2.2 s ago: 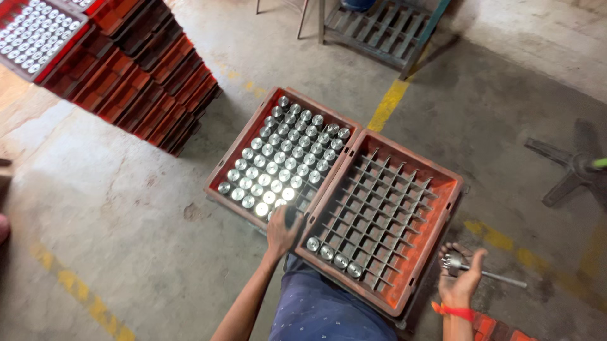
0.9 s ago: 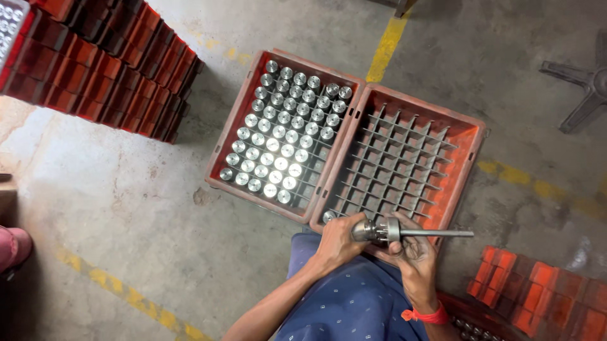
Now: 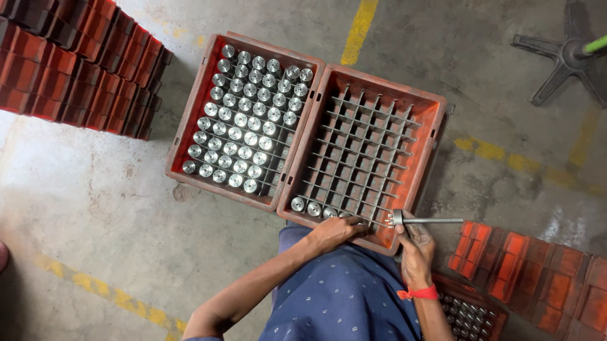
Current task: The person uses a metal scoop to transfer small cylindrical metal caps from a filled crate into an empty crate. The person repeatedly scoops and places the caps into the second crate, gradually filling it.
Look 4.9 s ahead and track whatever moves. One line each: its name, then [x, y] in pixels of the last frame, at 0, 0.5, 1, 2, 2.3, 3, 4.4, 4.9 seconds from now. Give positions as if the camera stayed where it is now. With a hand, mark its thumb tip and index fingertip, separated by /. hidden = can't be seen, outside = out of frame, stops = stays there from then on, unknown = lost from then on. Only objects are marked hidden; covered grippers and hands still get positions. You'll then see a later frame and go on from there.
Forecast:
metal pronged tool with rod handle: [412, 220] [405, 225] [385, 224] [438, 214] [433, 230] [400, 233] [385, 208] [403, 221]
silver metal cylinder: [289, 118] [294, 119] [284, 144] [369, 226] [381, 232] hidden hidden hidden
silver metal cylinder: [295, 104] [295, 104] [295, 104] [295, 104] [295, 104] [302, 108] [326, 216] [308, 190]
left hand: [356, 236]/[370, 223] [301, 131]/[293, 110] [280, 151]/[290, 132] [366, 236]/[370, 213] [366, 239]/[375, 228] [310, 119]/[304, 101] [336, 230]/[327, 205] [302, 181]/[308, 169]
right hand: [398, 229]/[405, 212] [393, 231]/[399, 215] [370, 229]/[376, 215] [426, 224]/[434, 208] [421, 236]/[428, 221] [387, 237]/[393, 224] [374, 217]/[377, 199] [393, 228]/[395, 214]

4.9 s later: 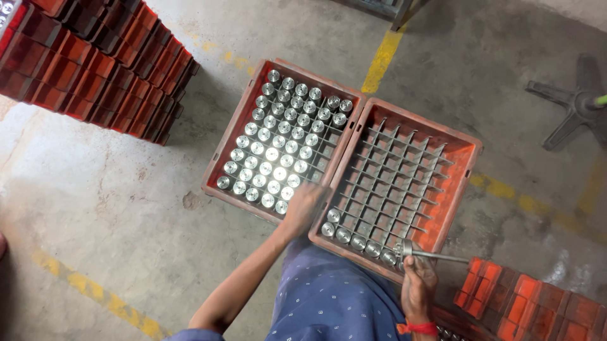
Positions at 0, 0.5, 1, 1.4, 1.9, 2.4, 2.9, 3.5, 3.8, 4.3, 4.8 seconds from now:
metal pronged tool with rod handle: [419, 253] [414, 277] [393, 246] [388, 250] [387, 245] [400, 239] [411, 251] [406, 277] [397, 251] [388, 248] [425, 236]
silver metal cylinder: [340, 118] [338, 120] [342, 209] [361, 257] [363, 255] [356, 242] [348, 220] stops
silver metal cylinder: [346, 105] [346, 105] [346, 105] [346, 105] [346, 105] [346, 105] [346, 105] [342, 107] [333, 166] [364, 253] [356, 225]
left hand: [319, 202]/[327, 191] [337, 131]/[338, 114] [357, 217]/[348, 214] [364, 265]/[363, 250] [364, 266]/[361, 250] [358, 258]/[355, 233] [330, 184]/[332, 177] [342, 117]/[333, 100] [348, 172]/[343, 172] [367, 262]/[363, 247] [346, 238]/[356, 218]
right hand: [408, 259]/[411, 246] [400, 283]/[408, 269] [379, 257]/[388, 237] [374, 262]/[381, 235] [376, 258]/[379, 235] [389, 246]/[393, 230] [400, 257]/[407, 244] [392, 279]/[401, 267] [383, 259]/[391, 244] [372, 259]/[380, 234] [413, 242]/[416, 229]

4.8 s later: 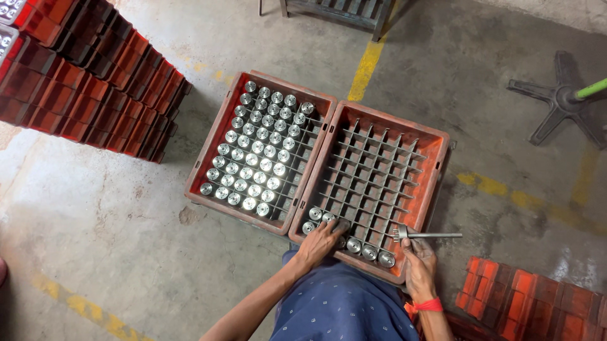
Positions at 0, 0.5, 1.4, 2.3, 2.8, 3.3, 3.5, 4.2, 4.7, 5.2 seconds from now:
metal pronged tool with rod handle: [414, 235] [397, 244] [376, 238] [417, 248] [392, 240] [374, 233] [379, 237] [427, 249] [404, 245] [374, 238]
silver metal cylinder: [267, 195] [270, 196] [348, 245] [358, 230] stops
silver metal cylinder: [263, 209] [263, 209] [263, 209] [263, 209] [266, 208] [320, 221] [350, 248] [372, 238] stops
silver metal cylinder: [273, 183] [273, 183] [273, 183] [273, 183] [273, 183] [273, 183] [273, 183] [273, 183] [277, 184] [304, 204]
left hand: [337, 241]/[346, 221] [277, 205]/[268, 189] [354, 257]/[349, 242] [331, 245]/[339, 229] [277, 216]/[267, 206] [332, 227]/[328, 217] [355, 259]/[352, 244] [354, 253]/[368, 239] [283, 190]/[278, 173] [324, 208]/[321, 216]
right hand: [403, 242]/[406, 229] [387, 251]/[392, 239] [364, 248]/[370, 229] [405, 253]/[405, 245] [383, 247]/[386, 238] [363, 244]/[366, 227] [368, 247]/[373, 230] [416, 255]/[418, 242] [393, 254]/[397, 241] [365, 254]/[369, 235]

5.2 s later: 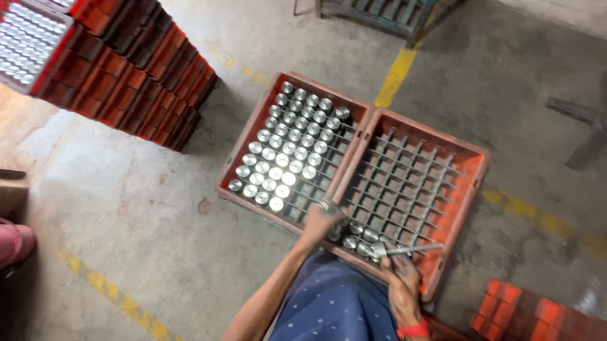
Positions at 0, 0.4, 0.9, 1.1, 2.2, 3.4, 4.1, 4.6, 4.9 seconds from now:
metal pronged tool with rod handle: [395, 250] [397, 262] [461, 270] [450, 276] [392, 249] [428, 264] [408, 259] [399, 254] [406, 270]
silver metal cylinder: [329, 209] [374, 264] [407, 257] [411, 259] [418, 259] stops
silver metal cylinder: [308, 172] [308, 172] [308, 172] [308, 172] [335, 211] [347, 209] stops
silver metal cylinder: [295, 166] [295, 166] [295, 166] [295, 166] [295, 166] [295, 166] [291, 172] [366, 261] [380, 277]
left hand: [346, 214]/[342, 221] [376, 278]/[375, 259] [386, 268]/[403, 246] [381, 270]/[402, 256] [347, 220]/[344, 214] [330, 228]/[344, 210] [296, 182]/[291, 167] [368, 277]/[371, 263] [377, 297]/[377, 288]
right hand: [384, 265]/[388, 246] [382, 273]/[390, 249] [446, 273]/[450, 262] [437, 279]/[439, 267] [380, 257]/[386, 241] [415, 271]/[419, 261] [396, 265]/[400, 251] [388, 267]/[391, 246] [395, 287]/[397, 262]

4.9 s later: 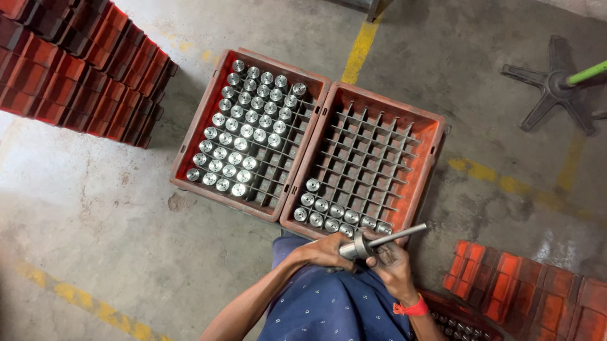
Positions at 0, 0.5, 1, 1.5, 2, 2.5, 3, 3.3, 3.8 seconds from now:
metal pronged tool with rod handle: [377, 242] [411, 232] [391, 225] [371, 224] [370, 235] [418, 232] [402, 235] [386, 234] [375, 228]
silver metal cylinder: [348, 251] [326, 193] stops
silver metal cylinder: [249, 163] [249, 163] [253, 163] [255, 170] [342, 237] [338, 197] stops
silver metal cylinder: [244, 176] [244, 176] [244, 176] [244, 176] [244, 176] [244, 176] [249, 176] [228, 183] [334, 230]
left hand: [352, 271]/[352, 263] [313, 212]/[331, 187] [269, 173]/[261, 157] [298, 173]/[290, 167] [349, 247]/[344, 232] [326, 208]/[343, 191] [260, 188]/[251, 172] [252, 195]/[242, 178] [335, 242]/[334, 228]
right hand: [367, 259]/[368, 235] [395, 244]/[401, 225] [378, 229]/[384, 218] [359, 236]/[365, 217] [357, 245]/[362, 223] [406, 238]/[410, 226] [390, 242]/[395, 229] [377, 242]/[381, 228] [365, 241]/[368, 221]

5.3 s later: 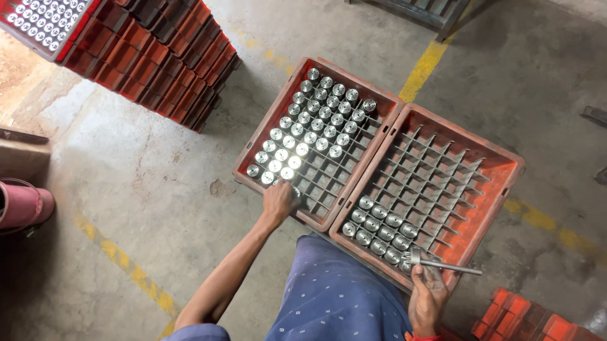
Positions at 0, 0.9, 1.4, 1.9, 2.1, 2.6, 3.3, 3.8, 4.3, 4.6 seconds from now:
metal pronged tool with rod handle: [429, 262] [433, 290] [497, 319] [478, 315] [475, 303] [432, 272] [424, 261] [431, 283] [473, 283] [478, 287]
silver metal cylinder: [292, 193] [414, 287] [409, 249] [424, 239] stops
silver metal cylinder: [335, 152] [335, 152] [335, 152] [335, 152] [335, 152] [336, 154] [380, 245] [405, 270] [416, 259] [435, 248]
left hand: [299, 200]/[288, 191] [397, 293]/[402, 275] [389, 255]/[386, 225] [363, 233]/[370, 220] [330, 194]/[330, 184] [345, 166]/[338, 149] [383, 264]/[384, 248] [388, 279]/[400, 263] [412, 275]/[412, 248] [398, 262]/[427, 251]
right hand: [416, 269]/[425, 256] [417, 298]/[427, 275] [477, 321]/[484, 303] [461, 319]/[466, 301] [458, 309]/[466, 292] [416, 279]/[426, 264] [405, 272]/[416, 253] [413, 289]/[423, 271] [456, 287]/[462, 276] [462, 289]/[471, 278]

